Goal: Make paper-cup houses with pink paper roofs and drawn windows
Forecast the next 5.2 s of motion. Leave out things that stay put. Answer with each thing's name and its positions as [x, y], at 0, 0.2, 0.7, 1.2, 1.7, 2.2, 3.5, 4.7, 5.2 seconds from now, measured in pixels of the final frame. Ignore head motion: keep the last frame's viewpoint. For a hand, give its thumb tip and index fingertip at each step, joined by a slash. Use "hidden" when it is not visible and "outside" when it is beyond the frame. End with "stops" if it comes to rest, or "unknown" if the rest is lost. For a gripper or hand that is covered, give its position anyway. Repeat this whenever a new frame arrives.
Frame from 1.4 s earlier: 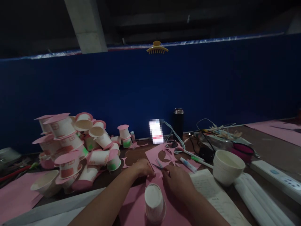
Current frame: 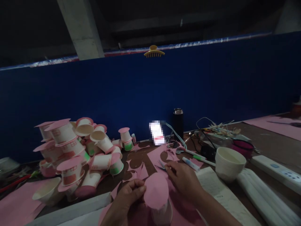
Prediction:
pink paper circle: [156, 191] [157, 192] [157, 195] [158, 196] [159, 197] stops
left hand: [147, 185]/[143, 186] [147, 186]/[144, 188] [149, 189]/[145, 188] [150, 191]/[146, 189] [149, 191]/[148, 192] [152, 198]/[151, 191] [154, 208]/[146, 212] [151, 197]/[149, 211] [151, 197]/[151, 210]
right hand: [167, 165]/[166, 170] [165, 165]/[165, 174] [161, 182]/[172, 191] [162, 188]/[173, 197] [163, 191]/[175, 195] [164, 194]/[177, 200] [166, 206]/[182, 204] [162, 182]/[170, 189] [160, 185]/[169, 192]

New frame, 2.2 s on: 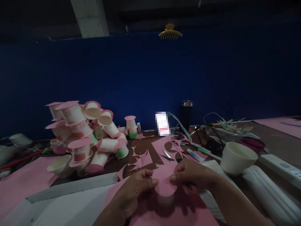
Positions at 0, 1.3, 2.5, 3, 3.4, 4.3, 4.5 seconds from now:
pink paper circle: [165, 181] [165, 183] [164, 182] [164, 182] [162, 175] [159, 172] [159, 173]
left hand: [159, 181]/[156, 175] [160, 189]/[152, 192] [158, 180]/[155, 192] [158, 180]/[157, 191] [154, 172]/[154, 183] [152, 169]/[150, 181] [151, 170]/[149, 180]
right hand: [171, 179]/[183, 186] [172, 189]/[187, 189] [168, 168]/[175, 175] [167, 170]/[175, 177] [167, 163]/[175, 172] [165, 162]/[169, 169] [164, 162]/[170, 170]

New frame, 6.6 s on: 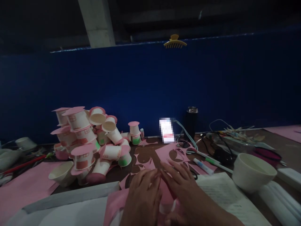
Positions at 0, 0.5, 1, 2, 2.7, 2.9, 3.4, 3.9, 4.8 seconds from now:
white paper cup: [166, 205] [166, 205] [166, 205] [166, 205] [166, 205] [166, 205] [166, 205] [166, 205] [156, 181]
pink paper circle: [165, 191] [166, 193] [165, 191] [165, 190] [166, 191] [166, 192] [166, 194] [166, 194] [160, 179]
left hand: [158, 188]/[162, 174] [160, 191]/[163, 176] [159, 188]/[159, 172] [151, 192]/[160, 172] [149, 194]/[161, 175] [150, 194]/[161, 175] [158, 196]/[163, 178] [151, 197]/[163, 177] [156, 188]/[153, 168]
right hand: [164, 225]/[158, 169] [164, 221]/[158, 170] [167, 205]/[167, 163] [177, 194]/[163, 169] [173, 196]/[161, 170] [176, 194]/[162, 170] [178, 194]/[161, 172] [178, 194]/[164, 171] [171, 221]/[176, 156]

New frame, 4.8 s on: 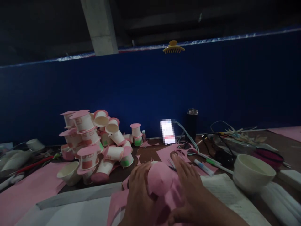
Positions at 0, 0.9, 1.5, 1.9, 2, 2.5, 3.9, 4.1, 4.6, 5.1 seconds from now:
white paper cup: [156, 180] [160, 183] [162, 186] [165, 196] stops
pink paper circle: [160, 178] [165, 182] [166, 184] [164, 181] [163, 182] [165, 184] [164, 183] stops
left hand: [156, 187]/[153, 168] [163, 188]/[155, 167] [163, 189]/[158, 172] [167, 199]/[154, 170] [168, 205]/[150, 165] [167, 198]/[160, 169] [161, 196]/[159, 169] [165, 199]/[159, 169] [166, 192]/[160, 170] [163, 192]/[160, 170]
right hand: [171, 219]/[175, 156] [161, 191]/[174, 155] [162, 190]/[173, 156] [171, 175]/[172, 155] [166, 192]/[168, 158] [163, 206]/[162, 164] [164, 201]/[163, 167] [166, 203]/[163, 168] [165, 185]/[162, 169] [166, 184]/[163, 168]

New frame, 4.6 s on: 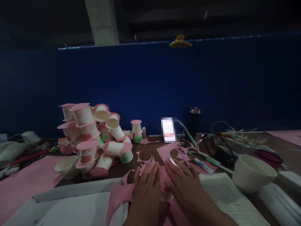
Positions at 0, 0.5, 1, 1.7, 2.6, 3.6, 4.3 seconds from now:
left hand: [166, 189]/[161, 167] [164, 189]/[161, 167] [173, 199]/[165, 168] [172, 198]/[166, 169] [168, 196]/[168, 169] [153, 177]/[151, 159] [162, 179]/[156, 161]
right hand: [167, 182]/[163, 166] [167, 181]/[164, 165] [168, 181]/[167, 164] [170, 179]/[168, 161] [170, 208]/[167, 165] [173, 169]/[173, 157] [169, 175]/[173, 158]

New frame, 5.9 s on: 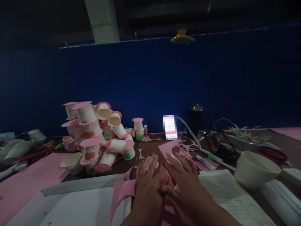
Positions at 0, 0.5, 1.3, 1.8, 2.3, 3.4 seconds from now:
white paper cup: hidden hidden [159, 168] [160, 171] [166, 178] [170, 182]
pink paper circle: [166, 176] [165, 175] [163, 172] [164, 172] [163, 164] [167, 165]
right hand: [163, 185]/[162, 159] [181, 163]/[182, 146] [186, 159]/[182, 148] [174, 177]/[174, 156] [167, 182]/[173, 151] [181, 167]/[174, 159]

